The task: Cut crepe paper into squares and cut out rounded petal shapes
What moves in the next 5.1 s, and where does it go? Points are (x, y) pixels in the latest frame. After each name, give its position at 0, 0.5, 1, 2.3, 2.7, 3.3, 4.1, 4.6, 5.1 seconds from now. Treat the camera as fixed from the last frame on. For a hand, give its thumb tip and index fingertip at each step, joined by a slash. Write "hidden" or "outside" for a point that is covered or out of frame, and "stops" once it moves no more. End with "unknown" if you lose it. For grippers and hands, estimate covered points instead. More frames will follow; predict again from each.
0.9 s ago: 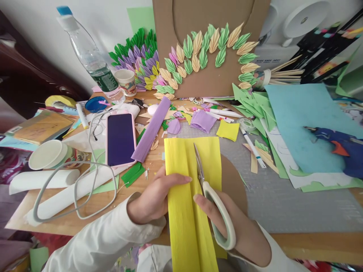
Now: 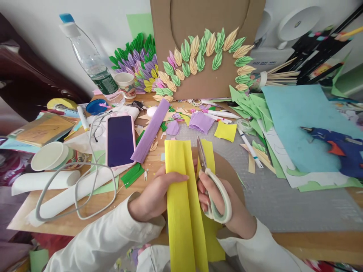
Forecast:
scissors with pale green handles: (206, 173) (202, 176) (202, 173) (273, 155) stops
folded yellow crepe paper roll: (183, 206) (149, 210) hidden (154, 134) stops
yellow crepe paper strip: (212, 212) (212, 212) (212, 212) (204, 196) (205, 203) (200, 183) (207, 179) (211, 182) (202, 204)
left hand: (191, 176)/(198, 166) (151, 166)/(155, 156) unknown
right hand: (196, 171)/(202, 193) (197, 178)/(200, 198) (202, 179)/(200, 197) (221, 202)/(209, 202) (226, 202)/(218, 207) (212, 175)/(215, 179) (224, 162)/(224, 172) (229, 168)/(234, 177) (216, 177)/(222, 185)

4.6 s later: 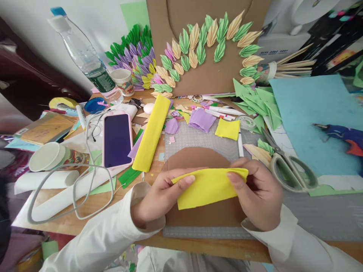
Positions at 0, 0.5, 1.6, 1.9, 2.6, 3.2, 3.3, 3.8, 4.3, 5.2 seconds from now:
yellow crepe paper strip: (209, 187) (198, 210) (190, 211) (195, 206) (197, 191) (200, 197) (201, 197) (202, 187) (208, 204) (207, 196)
left hand: (195, 178)/(207, 168) (204, 193)/(208, 198) (188, 170)/(191, 178) (187, 168)/(190, 179) (199, 172)/(196, 184) (204, 180)/(196, 195) (204, 181)/(199, 195) (201, 180)/(203, 198) (194, 181)/(200, 189) (191, 168)/(206, 187)
right hand: (229, 171)/(234, 181) (214, 182)/(221, 190) (205, 179)/(206, 182) (203, 182)/(205, 184) (203, 184)/(205, 188) (204, 182)/(195, 174) (204, 181)/(197, 176) (208, 181)/(200, 172) (219, 180)/(213, 191) (217, 184)/(217, 194)

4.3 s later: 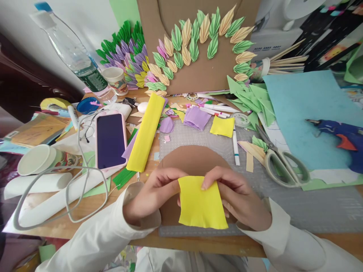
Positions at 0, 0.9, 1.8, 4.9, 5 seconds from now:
yellow crepe paper strip: (201, 202) (201, 195) (197, 201) (197, 249) (195, 256)
left hand: (187, 180)/(194, 188) (184, 168)/(199, 186) (191, 181)/(196, 193) unknown
right hand: (212, 178)/(206, 190) (211, 183)/(210, 192) (203, 184)/(205, 195) (219, 221)/(222, 255) (217, 215)/(228, 252)

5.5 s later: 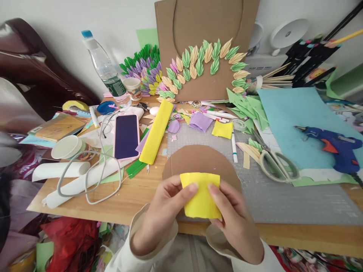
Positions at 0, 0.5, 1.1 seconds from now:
yellow crepe paper strip: (201, 196) (196, 195) (203, 203)
left hand: (195, 182)/(199, 190) (197, 186)/(201, 193) (201, 191)/(203, 196)
right hand: (208, 183)/(204, 197) (207, 210)/(203, 202) (211, 196)/(216, 170)

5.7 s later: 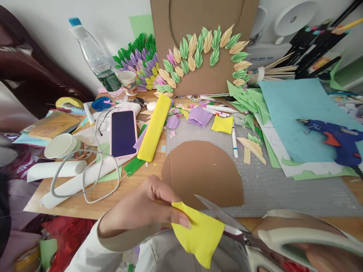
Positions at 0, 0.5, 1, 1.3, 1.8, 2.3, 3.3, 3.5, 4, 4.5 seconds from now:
scissors with pale green handles: hidden (243, 227) (216, 161) (216, 164) (216, 170) (220, 172) (219, 174) (218, 176) (221, 173) (223, 145)
yellow crepe paper strip: (199, 232) (195, 220) (180, 156) (182, 161) (183, 164) (186, 169) (186, 170) (186, 170) (184, 168) (191, 166)
left hand: (194, 226)/(194, 228) (190, 211)/(188, 215) (188, 160)/(191, 160) (190, 164)/(193, 167) (189, 168)/(194, 169) (192, 174)/(197, 175) (194, 174)/(197, 178) (193, 173)/(196, 179) (190, 173)/(194, 176) (203, 168)/(202, 175)

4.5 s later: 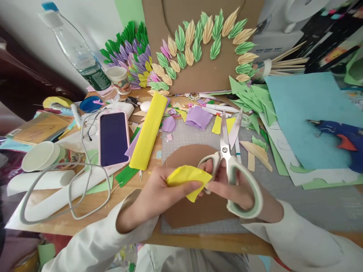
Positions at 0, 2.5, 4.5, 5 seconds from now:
scissors with pale green handles: (227, 156) (232, 161) (229, 190) (230, 192)
yellow crepe paper strip: (189, 181) (199, 178) (173, 181) (175, 183)
left hand: (203, 185)/(202, 191) (195, 184)/(200, 178) (164, 179)/(174, 187) (168, 186)/(181, 190)
right hand: (206, 185)/(206, 173) (208, 180)/(207, 170) (259, 176)/(250, 242) (243, 190)/(241, 217)

